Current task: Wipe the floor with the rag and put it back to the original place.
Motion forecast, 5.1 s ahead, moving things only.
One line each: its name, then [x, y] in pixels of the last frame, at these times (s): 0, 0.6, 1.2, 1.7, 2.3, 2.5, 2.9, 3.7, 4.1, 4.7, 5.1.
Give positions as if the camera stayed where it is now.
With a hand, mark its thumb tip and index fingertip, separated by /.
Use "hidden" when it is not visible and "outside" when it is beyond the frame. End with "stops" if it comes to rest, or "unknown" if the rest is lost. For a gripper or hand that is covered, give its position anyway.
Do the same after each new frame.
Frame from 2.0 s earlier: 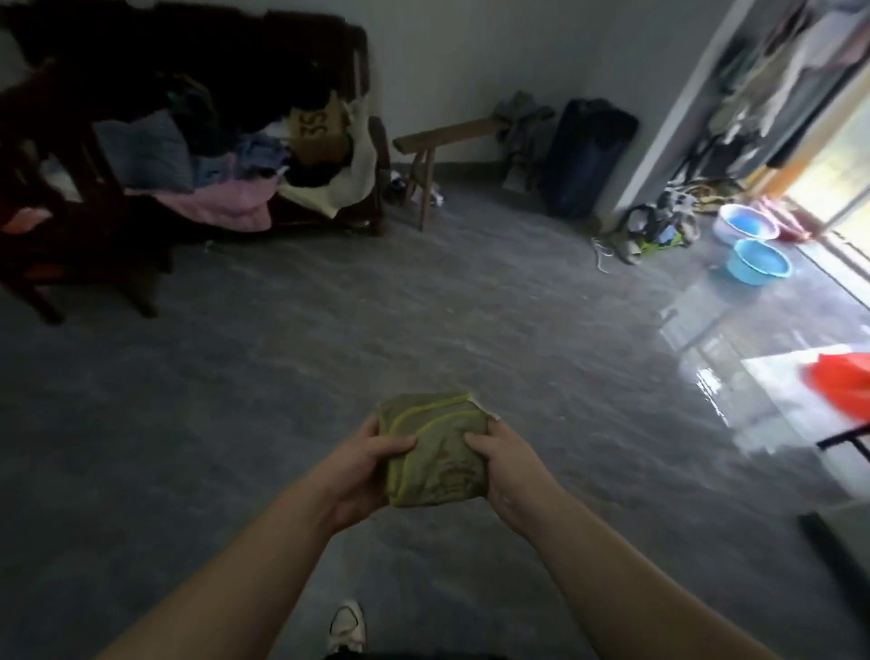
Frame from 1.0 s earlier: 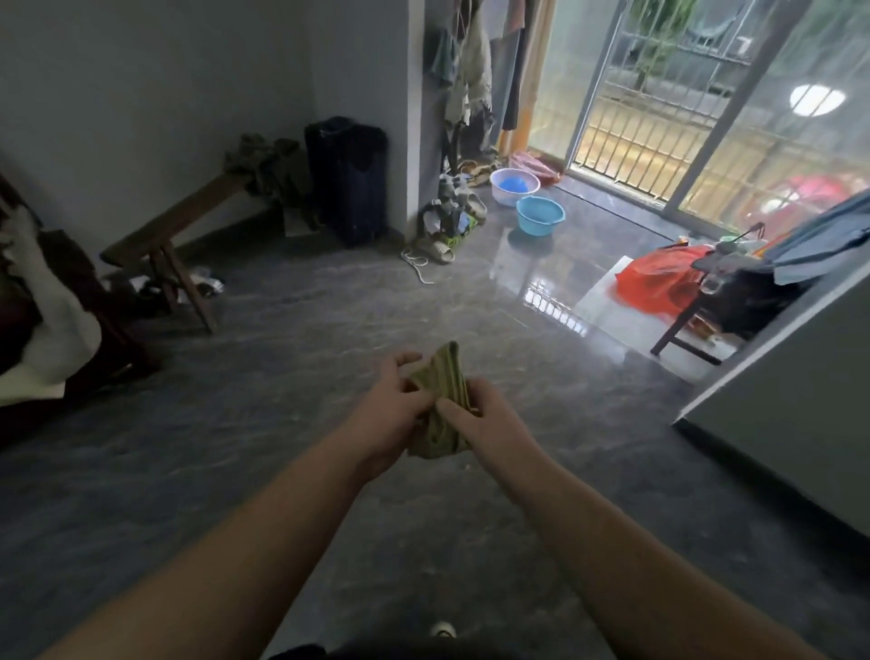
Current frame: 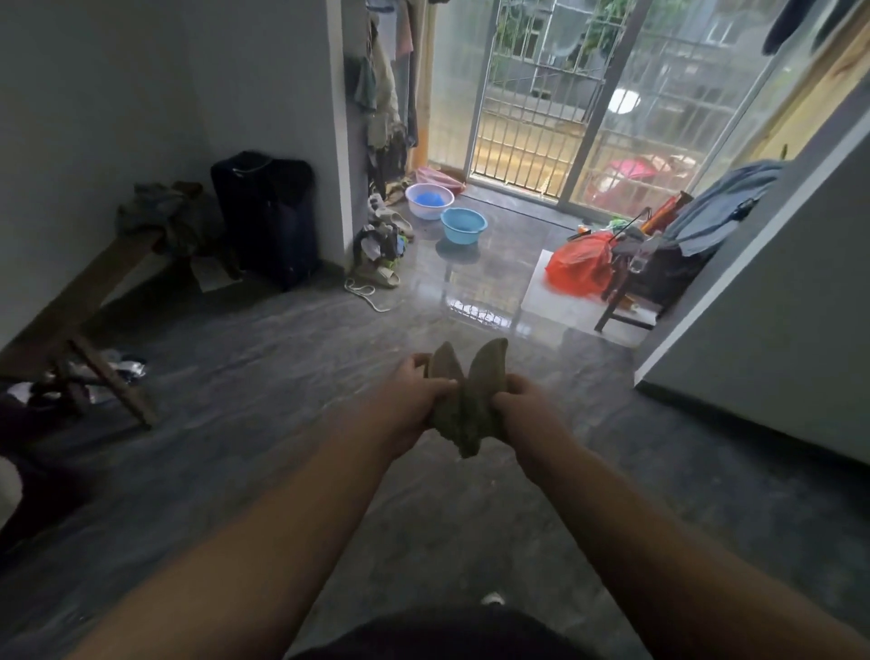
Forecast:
olive-green rag with yellow trim: [469, 399] [501, 339] [520, 283] [482, 240] [473, 315] [469, 346] [467, 370] [464, 377] [466, 369] [474, 342] [479, 328]
left hand: [458, 387]/[441, 363] [477, 309]/[472, 310] [480, 269]/[475, 266] [450, 226]/[451, 222] [451, 304]/[452, 302] [449, 336]/[449, 335] [448, 362]/[447, 357] [460, 383]/[462, 373] [463, 373]/[465, 363] [473, 344]/[475, 334] [478, 329]/[480, 320]
right hand: [493, 411]/[478, 388] [540, 314]/[535, 317] [562, 274]/[556, 276] [516, 242]/[515, 244] [496, 319]/[494, 322] [491, 350]/[489, 351] [486, 372]/[489, 370] [465, 383]/[472, 372] [468, 374]/[473, 364] [475, 345]/[481, 336] [480, 330]/[485, 322]

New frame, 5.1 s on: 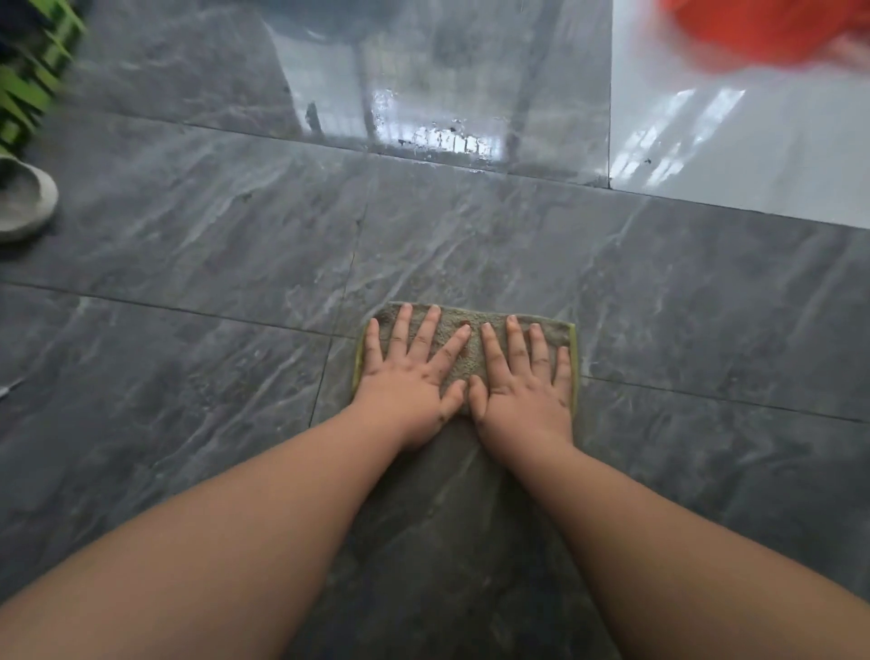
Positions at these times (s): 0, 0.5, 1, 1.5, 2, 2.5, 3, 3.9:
olive-green rag with yellow trim: [466, 361] [468, 289] [469, 315] [534, 651] outside [661, 516] [688, 345] outside
left hand: [466, 374]/[464, 318] [468, 302]/[469, 252] [468, 329]/[466, 277] outside/[535, 599] outside [680, 545]/[682, 480] [698, 367]/[701, 318] outside
right hand: [475, 374]/[491, 321] [477, 302]/[491, 253] [475, 330]/[489, 284] outside/[576, 604] outside [670, 539]/[697, 472] [696, 364]/[714, 311] outside

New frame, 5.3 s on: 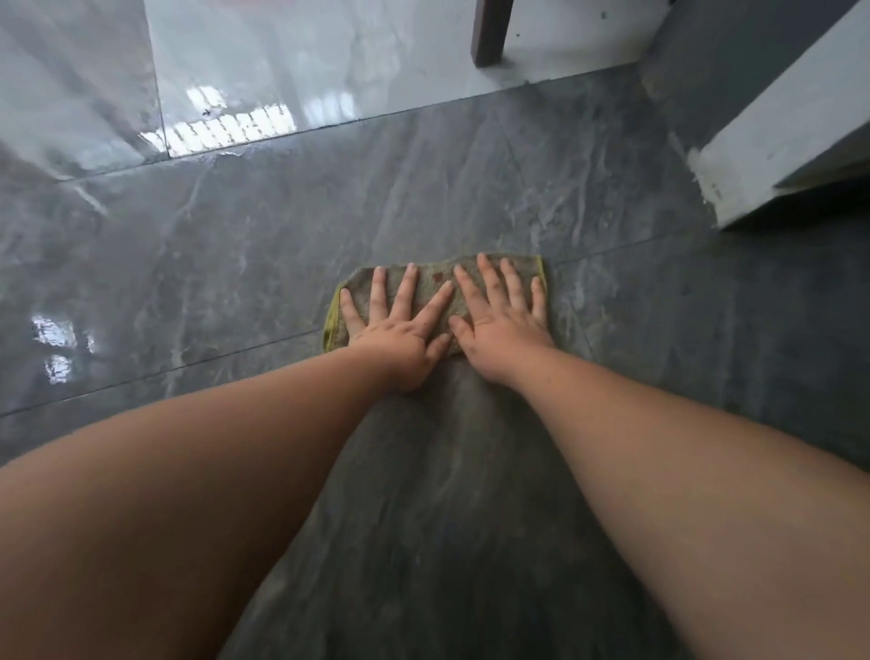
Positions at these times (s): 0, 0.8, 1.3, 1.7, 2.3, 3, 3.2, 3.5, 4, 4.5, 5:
olive-green rag with yellow trim: [438, 306] [369, 593] outside outside outside outside outside outside outside outside outside
left hand: [451, 328]/[448, 280] [373, 643]/[366, 564] outside outside outside outside outside outside outside outside outside
right hand: [455, 314]/[462, 264] [387, 625]/[394, 542] outside outside outside outside outside outside outside outside outside

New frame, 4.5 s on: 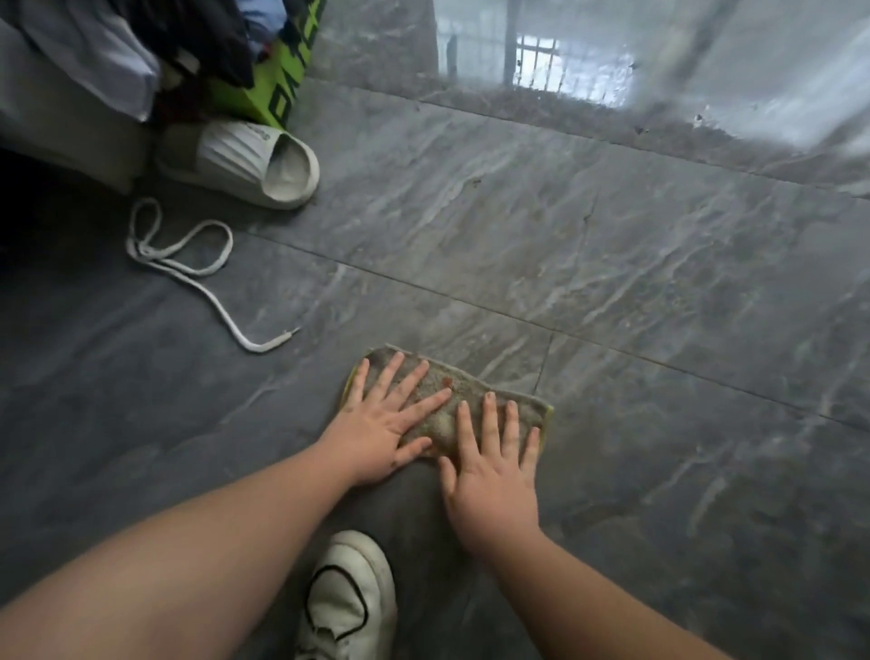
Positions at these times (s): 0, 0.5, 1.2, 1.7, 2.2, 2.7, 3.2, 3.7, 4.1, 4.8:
olive-green rag with yellow trim: [446, 408] [499, 315] [614, 120] [613, 182] [660, 344] [726, 385] [804, 222] [814, 202] [835, 331] outside
left hand: [428, 437]/[445, 386] [489, 334]/[503, 285] [613, 137]/[619, 93] [611, 201]/[619, 152] [659, 372]/[670, 314] [723, 414]/[741, 357] [807, 251]/[819, 199] [813, 233]/[826, 181] [837, 364]/[853, 307] outside
right hand: [441, 463]/[464, 414] [498, 335]/[526, 288] [622, 131]/[640, 88] [620, 198]/[640, 158] [666, 371]/[695, 317] [731, 414]/[765, 360] [808, 246]/[841, 195] [817, 226]/[844, 174] [843, 364]/outside outside

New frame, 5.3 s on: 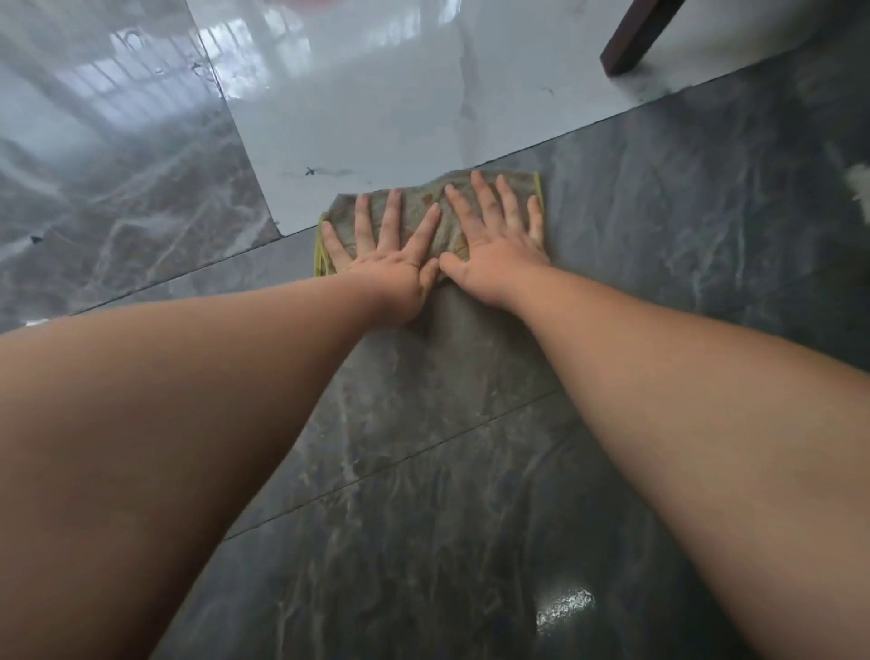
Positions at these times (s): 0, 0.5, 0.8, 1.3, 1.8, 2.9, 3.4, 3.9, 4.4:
olive-green rag with yellow trim: [431, 230] [428, 260] [379, 407] [116, 616] outside outside outside outside hidden
left hand: [437, 257]/[434, 206] [433, 279]/[436, 229] [382, 435]/[386, 377] [117, 636]/[96, 579] outside outside outside outside unknown
right hand: [442, 257]/[454, 186] [439, 289]/[460, 232] [388, 443]/[416, 378] [126, 648]/[140, 561] outside [289, 636]/[329, 595] [290, 638]/[327, 596] outside unknown

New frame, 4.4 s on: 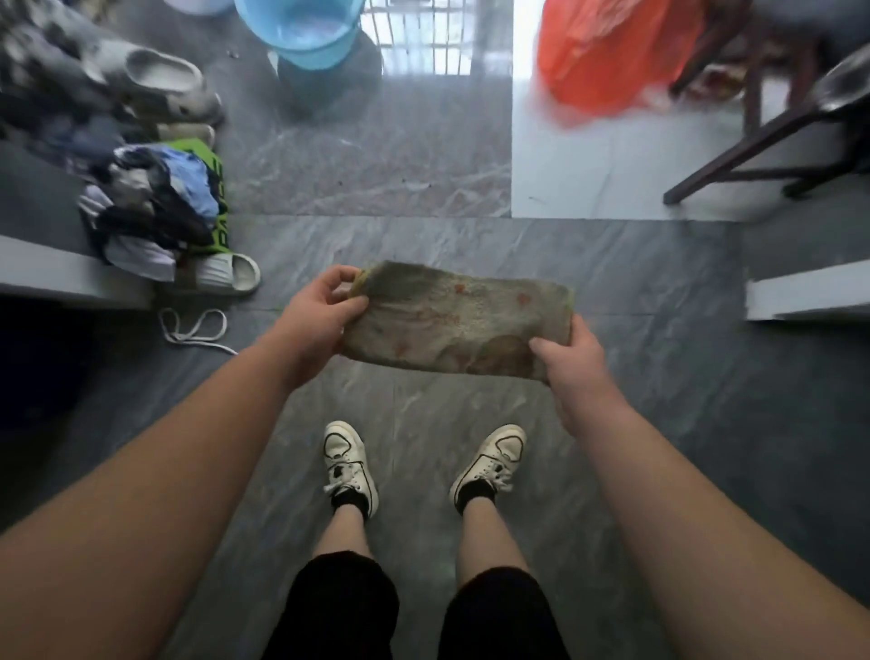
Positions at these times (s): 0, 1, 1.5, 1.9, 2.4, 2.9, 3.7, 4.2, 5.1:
olive-green rag with yellow trim: [455, 321] hidden hidden hidden hidden hidden hidden hidden outside

